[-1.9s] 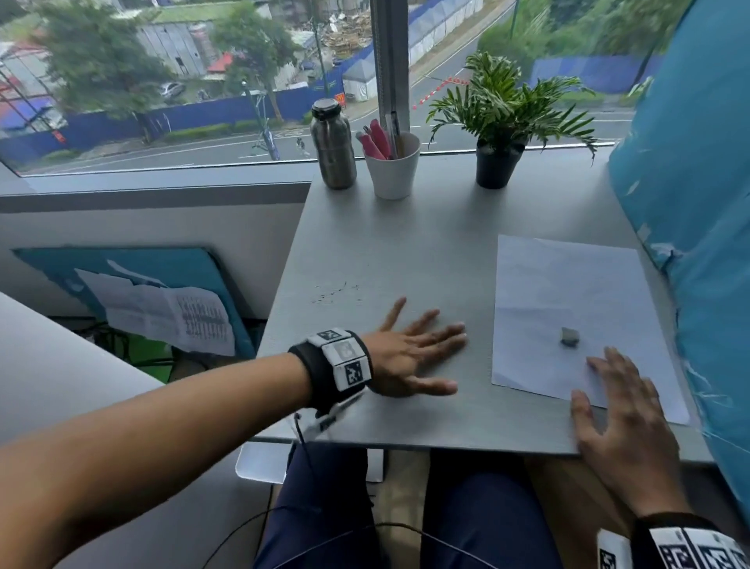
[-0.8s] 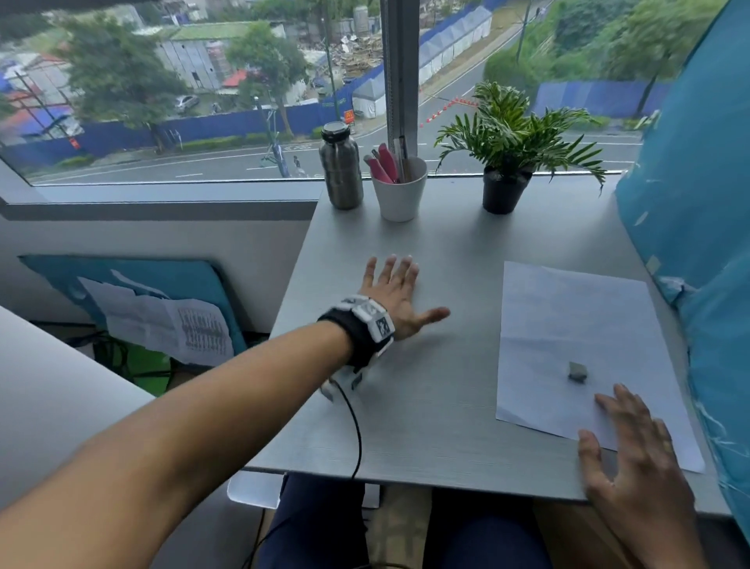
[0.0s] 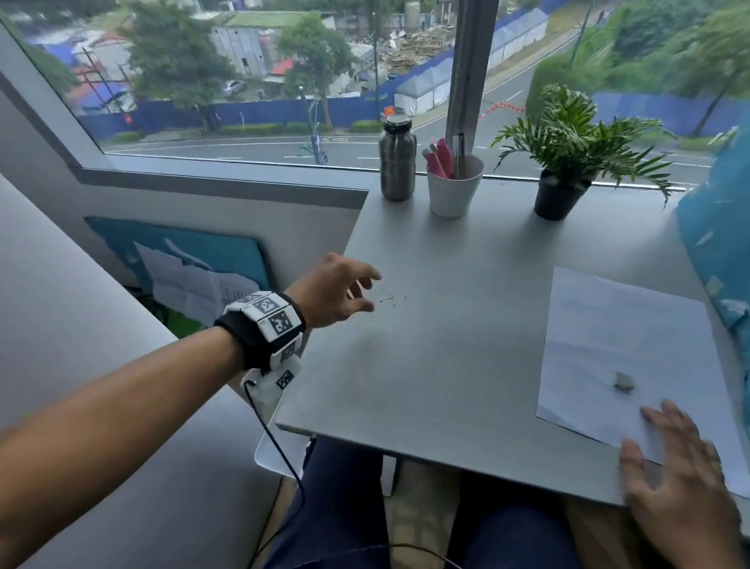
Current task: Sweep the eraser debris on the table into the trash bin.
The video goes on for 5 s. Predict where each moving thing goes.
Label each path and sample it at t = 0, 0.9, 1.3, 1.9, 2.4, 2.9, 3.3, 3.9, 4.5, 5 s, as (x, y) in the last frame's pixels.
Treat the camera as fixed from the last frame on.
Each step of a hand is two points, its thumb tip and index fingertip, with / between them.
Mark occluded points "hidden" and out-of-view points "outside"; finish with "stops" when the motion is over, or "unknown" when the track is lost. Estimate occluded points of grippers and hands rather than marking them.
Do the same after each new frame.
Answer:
small white trash bin: (281, 452) (281, 452) hidden hidden hidden (276, 361) (263, 385) (265, 392) (279, 366) (281, 340)
dark eraser debris: (393, 300) (393, 300) (393, 300) (393, 300) (393, 300) (393, 300) (393, 300) (393, 300) (393, 300) (343, 307)

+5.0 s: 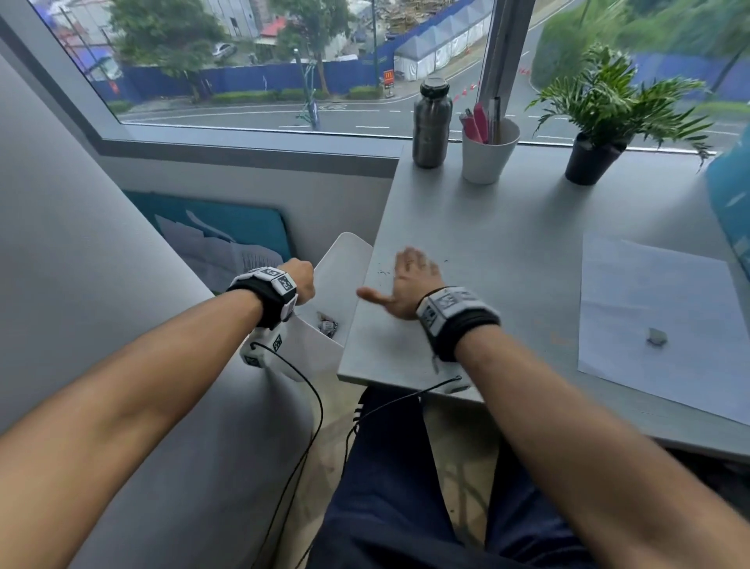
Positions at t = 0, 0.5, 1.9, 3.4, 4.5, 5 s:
small white trash bin: (329, 302) (332, 284) (331, 307) (334, 302) (322, 324) (334, 349)
left hand: (301, 286)/(298, 287) (304, 277)/(302, 280) (301, 294)/(299, 295) (303, 289)/(301, 292) (289, 317)/(285, 320) (297, 356)/(293, 359)
right hand: (359, 290)/(405, 252) (302, 316)/(339, 268) (345, 297)/(389, 254) (395, 257)/(439, 227) (284, 362)/(323, 323) (439, 402)/(433, 310)

